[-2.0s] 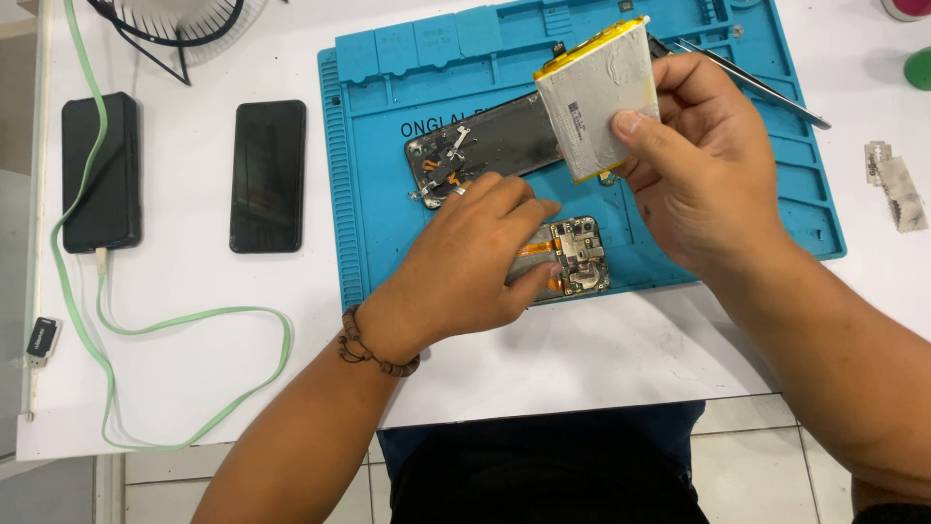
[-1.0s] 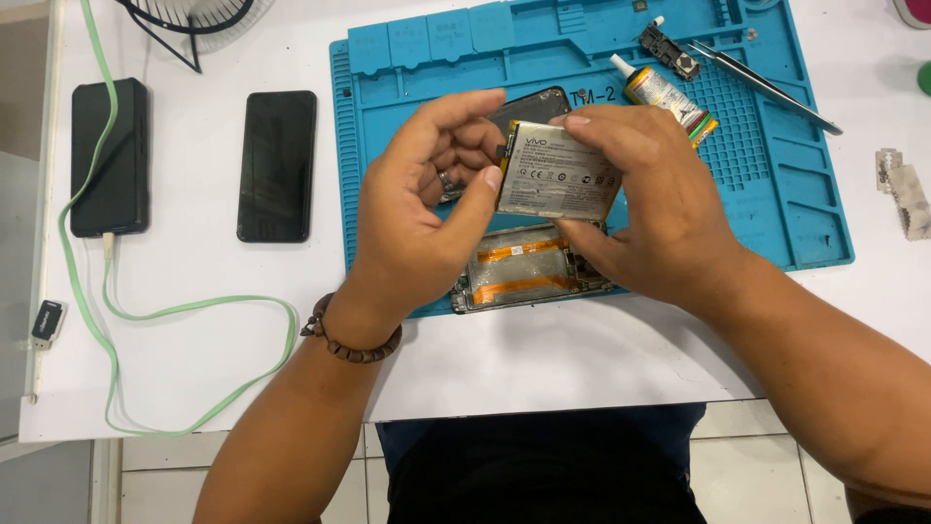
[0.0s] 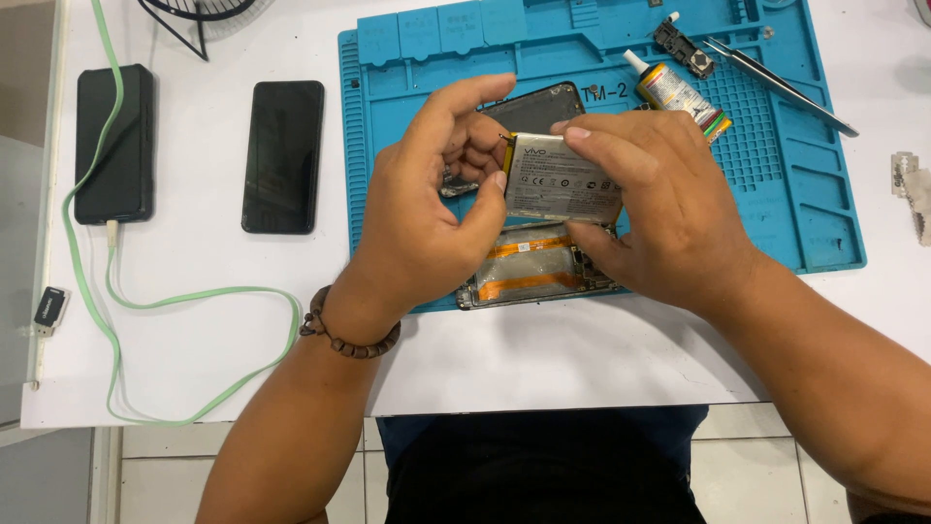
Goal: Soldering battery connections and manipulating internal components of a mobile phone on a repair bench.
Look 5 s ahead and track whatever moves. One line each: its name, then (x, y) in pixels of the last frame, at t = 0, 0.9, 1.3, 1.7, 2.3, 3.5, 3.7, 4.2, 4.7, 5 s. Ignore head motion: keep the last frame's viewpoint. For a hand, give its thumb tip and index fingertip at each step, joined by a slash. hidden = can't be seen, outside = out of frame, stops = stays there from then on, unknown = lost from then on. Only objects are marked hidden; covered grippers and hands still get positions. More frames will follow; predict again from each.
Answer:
silver phone battery with yellow tape: (563, 179) (547, 188) (559, 176) (567, 162) (572, 157) (510, 168) (510, 169) (515, 171) stops
metal tweezers: (783, 86) (783, 86) (783, 86) (783, 86) (783, 86) (729, 77) (650, 143) stops
left hand: (495, 179)/(509, 88) (480, 193)/(501, 91) (490, 174)/(476, 60) (498, 161)/(488, 85) (499, 153)/(497, 98) (498, 143)/(521, 130) (500, 148)/(522, 124) (506, 150)/(529, 131) (512, 153)/(533, 138) (514, 154)/(533, 140)
right hand: (570, 202)/(577, 139) (559, 196)/(552, 153) (578, 194)/(569, 138) (573, 190)/(589, 122) (566, 193)/(602, 114) (723, 76)/(707, 73) (637, 136)/(626, 140) (624, 132)/(622, 135) (617, 133)/(620, 134) (615, 135)/(622, 136)

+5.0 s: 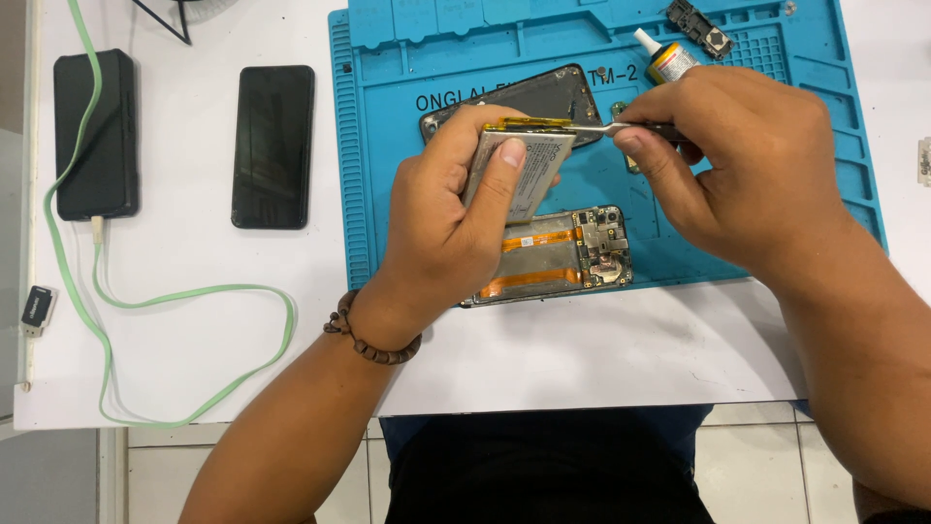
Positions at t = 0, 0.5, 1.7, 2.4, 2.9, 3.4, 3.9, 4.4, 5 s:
right hand: (624, 124)/(632, 125) (632, 116)/(636, 123) (630, 122)/(641, 131) (632, 129)/(638, 148) (638, 126)/(634, 137) stops

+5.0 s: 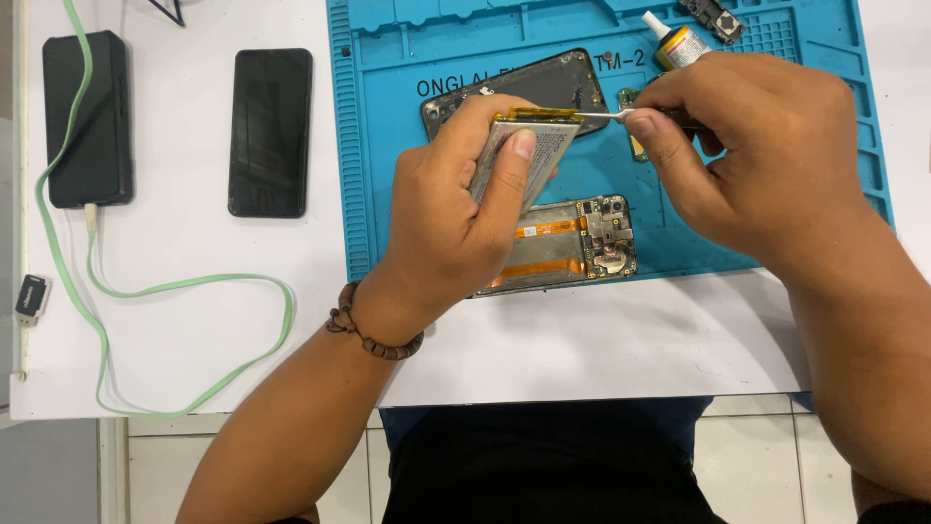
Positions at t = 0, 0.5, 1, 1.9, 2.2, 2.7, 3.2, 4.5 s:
silver phone battery with yellow tape: (525, 162) (531, 168) (536, 172) (542, 171) (531, 180) (525, 176) (543, 195) (554, 212)
metal tweezers: (669, 116) (656, 126) (652, 130) (666, 157) (657, 162) (666, 145) (634, 178) (657, 137)
left hand: (523, 140)/(539, 124) (527, 139)/(546, 131) (532, 146)/(547, 138) (537, 157)/(554, 144) (550, 166)/(558, 146) (544, 159)/(549, 155) (564, 179)/(570, 168) (573, 193)/(571, 175)
right hand: (638, 107)/(645, 120) (626, 121)/(632, 122) (616, 129)/(625, 131) (629, 147)/(622, 169) (616, 155)/(613, 187) (610, 165)/(632, 150) (623, 172)/(587, 161) (606, 165)/(598, 146)

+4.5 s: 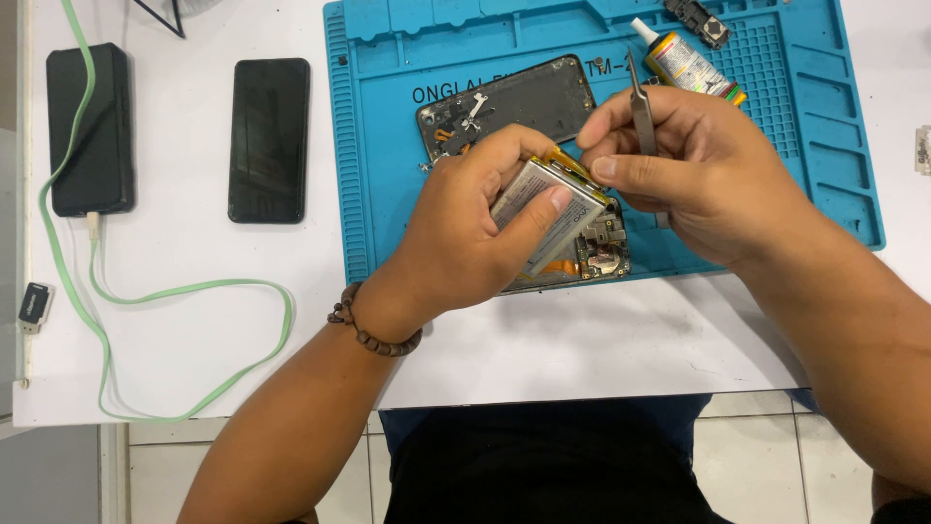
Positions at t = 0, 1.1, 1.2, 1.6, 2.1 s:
silver phone battery with yellow tape: (547, 213) (536, 214) (535, 213) (541, 214) (544, 165)
metal tweezers: (646, 138) (620, 151) (619, 153) (623, 157) (670, 113)
left hand: (563, 194)/(562, 177) (548, 171)/(552, 159) (548, 169)/(548, 172) (541, 160)/(536, 180) (557, 177)/(555, 114)
right hand: (596, 166)/(588, 148) (569, 201)/(566, 179) (570, 196)/(567, 184) (571, 183)/(575, 191) (609, 140)/(610, 147)

